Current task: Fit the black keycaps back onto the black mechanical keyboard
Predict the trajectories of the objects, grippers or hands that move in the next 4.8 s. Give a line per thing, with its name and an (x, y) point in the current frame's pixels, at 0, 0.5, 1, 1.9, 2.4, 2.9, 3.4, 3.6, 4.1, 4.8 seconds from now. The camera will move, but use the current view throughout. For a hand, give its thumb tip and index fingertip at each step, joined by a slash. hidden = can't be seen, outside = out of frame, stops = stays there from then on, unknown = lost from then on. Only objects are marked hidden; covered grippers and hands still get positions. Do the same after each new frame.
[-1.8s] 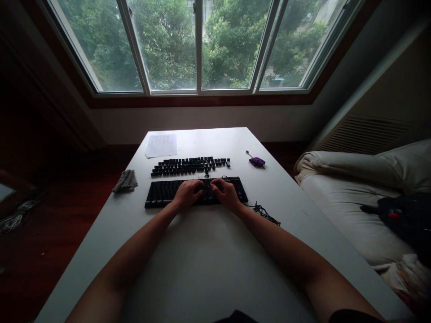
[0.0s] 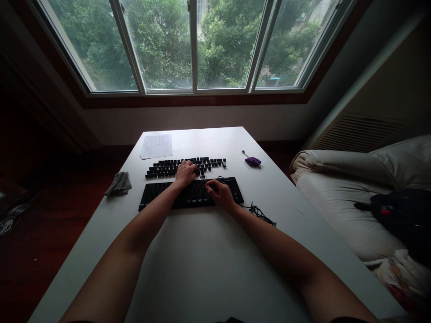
wire keycap puller: hidden hidden hidden (209, 183) (213, 184) (217, 177) (220, 173) (221, 175) (222, 176) (221, 179)
left hand: (195, 174)/(197, 171) (193, 174)/(194, 171) (194, 174)/(195, 172) (197, 181)/(198, 179) (201, 193)/(202, 190) (199, 192)/(200, 190) stops
right hand: (208, 188)/(207, 187) (207, 188)/(206, 188) (208, 188)/(206, 186) (210, 185)/(206, 181) (211, 184)/(208, 178) (220, 176)/(213, 170) (217, 177)/(218, 170) (222, 171)/(214, 175) (221, 174)/(220, 175) (219, 184)/(218, 184)

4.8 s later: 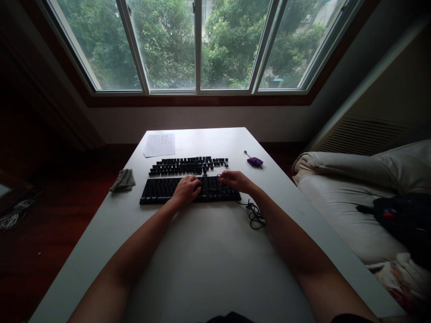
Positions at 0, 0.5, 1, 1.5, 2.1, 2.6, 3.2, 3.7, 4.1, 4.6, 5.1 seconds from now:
wire keycap puller: (224, 177) (226, 180) (230, 180) (239, 175) (224, 177) (219, 178) (219, 179) (224, 176) hidden hidden hidden
black keycap: hidden hidden hidden (233, 180) (218, 180) (213, 185) (214, 188) (210, 186) (207, 184) (207, 184) (213, 179)
left hand: (201, 188)/(202, 186) (200, 188)/(201, 186) (199, 188)/(200, 186) (199, 188)/(200, 187) (207, 191)/(209, 186) (209, 193)/(211, 185) (211, 197)/(214, 193) (208, 192)/(211, 188) (205, 190)/(207, 183) (207, 191)/(208, 187) (206, 192)/(207, 187)
right hand: (222, 181)/(221, 181) (223, 185)/(223, 187) (228, 182)/(226, 183) (234, 175)/(232, 178) (222, 176)/(220, 177) (219, 175)/(218, 178) (218, 176)/(219, 179) (222, 172)/(222, 177) (212, 183)/(214, 185) (210, 188)/(211, 188) (213, 179)/(215, 179)

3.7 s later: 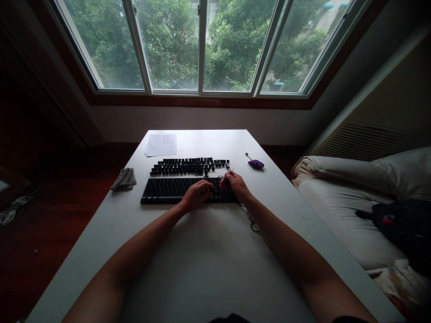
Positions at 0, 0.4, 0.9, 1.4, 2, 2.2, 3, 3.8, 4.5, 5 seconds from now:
wire keycap puller: (227, 178) hidden hidden hidden hidden hidden hidden hidden hidden (220, 164)
black keycap: (213, 188) (210, 185) (210, 185) (216, 180) (210, 171) (209, 171) (209, 171) (208, 171) stops
left hand: (211, 193)/(214, 189) (208, 191)/(210, 184) (210, 192)/(211, 188) (208, 193)/(210, 188) (212, 202)/(209, 194) stops
right hand: (225, 173)/(225, 179) (215, 184)/(216, 186) (213, 189)/(213, 189) (216, 180)/(217, 181) (210, 172)/(211, 172) (210, 171)/(211, 172) (210, 171)/(211, 170) (209, 172)/(209, 172) (208, 169)/(209, 169) (215, 160)/(214, 171)

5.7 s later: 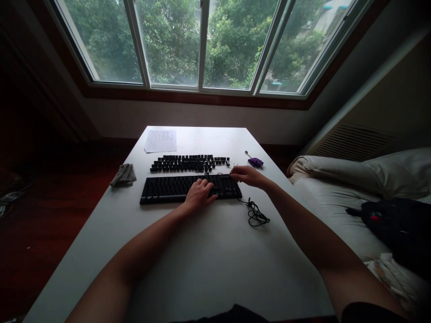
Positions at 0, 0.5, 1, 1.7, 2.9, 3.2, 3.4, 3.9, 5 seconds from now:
wire keycap puller: (235, 170) (237, 175) (243, 182) (244, 178) (226, 178) stops
black keycap: hidden hidden (239, 187) (238, 183) (219, 184) stops
right hand: (232, 177)/(231, 177) (232, 179)/(232, 180) (240, 187)/(237, 185) (242, 182)/(239, 180) (223, 177)/(224, 179) (223, 177)/(224, 180) (223, 177)/(224, 180) (223, 178)/(225, 180) (221, 180)/(222, 186)

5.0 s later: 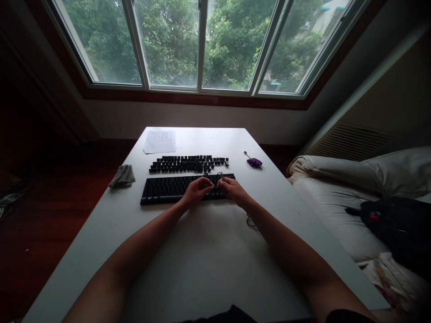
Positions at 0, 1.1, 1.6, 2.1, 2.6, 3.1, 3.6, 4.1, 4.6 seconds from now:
wire keycap puller: (222, 179) (224, 170) hidden hidden hidden (239, 175) (238, 179) (244, 183) (248, 182)
black keycap: (215, 186) (217, 174) (213, 168) stops
left hand: (213, 188)/(211, 186) (212, 192)/(213, 193) (213, 199)/(212, 195) stops
right hand: (218, 181)/(220, 186) (219, 175)/(220, 176) (214, 169)/(216, 170) (214, 169)/(215, 170) (222, 162)/(219, 167) (234, 176)/(233, 177) (233, 181)/(233, 182) (239, 187)/(237, 187) (246, 184)/(241, 185)

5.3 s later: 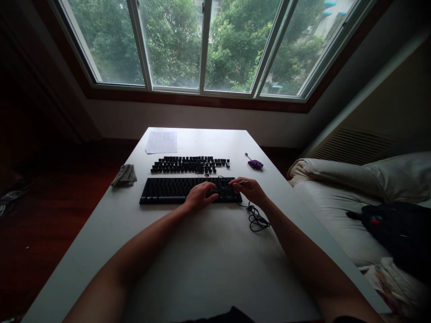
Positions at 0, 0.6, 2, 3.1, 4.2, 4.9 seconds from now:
wire keycap puller: (238, 183) (230, 185) stops
black keycap: (230, 184) (221, 185) (217, 189) stops
right hand: (235, 185)/(231, 184) (225, 188)/(222, 186) (223, 190)/(220, 188) stops

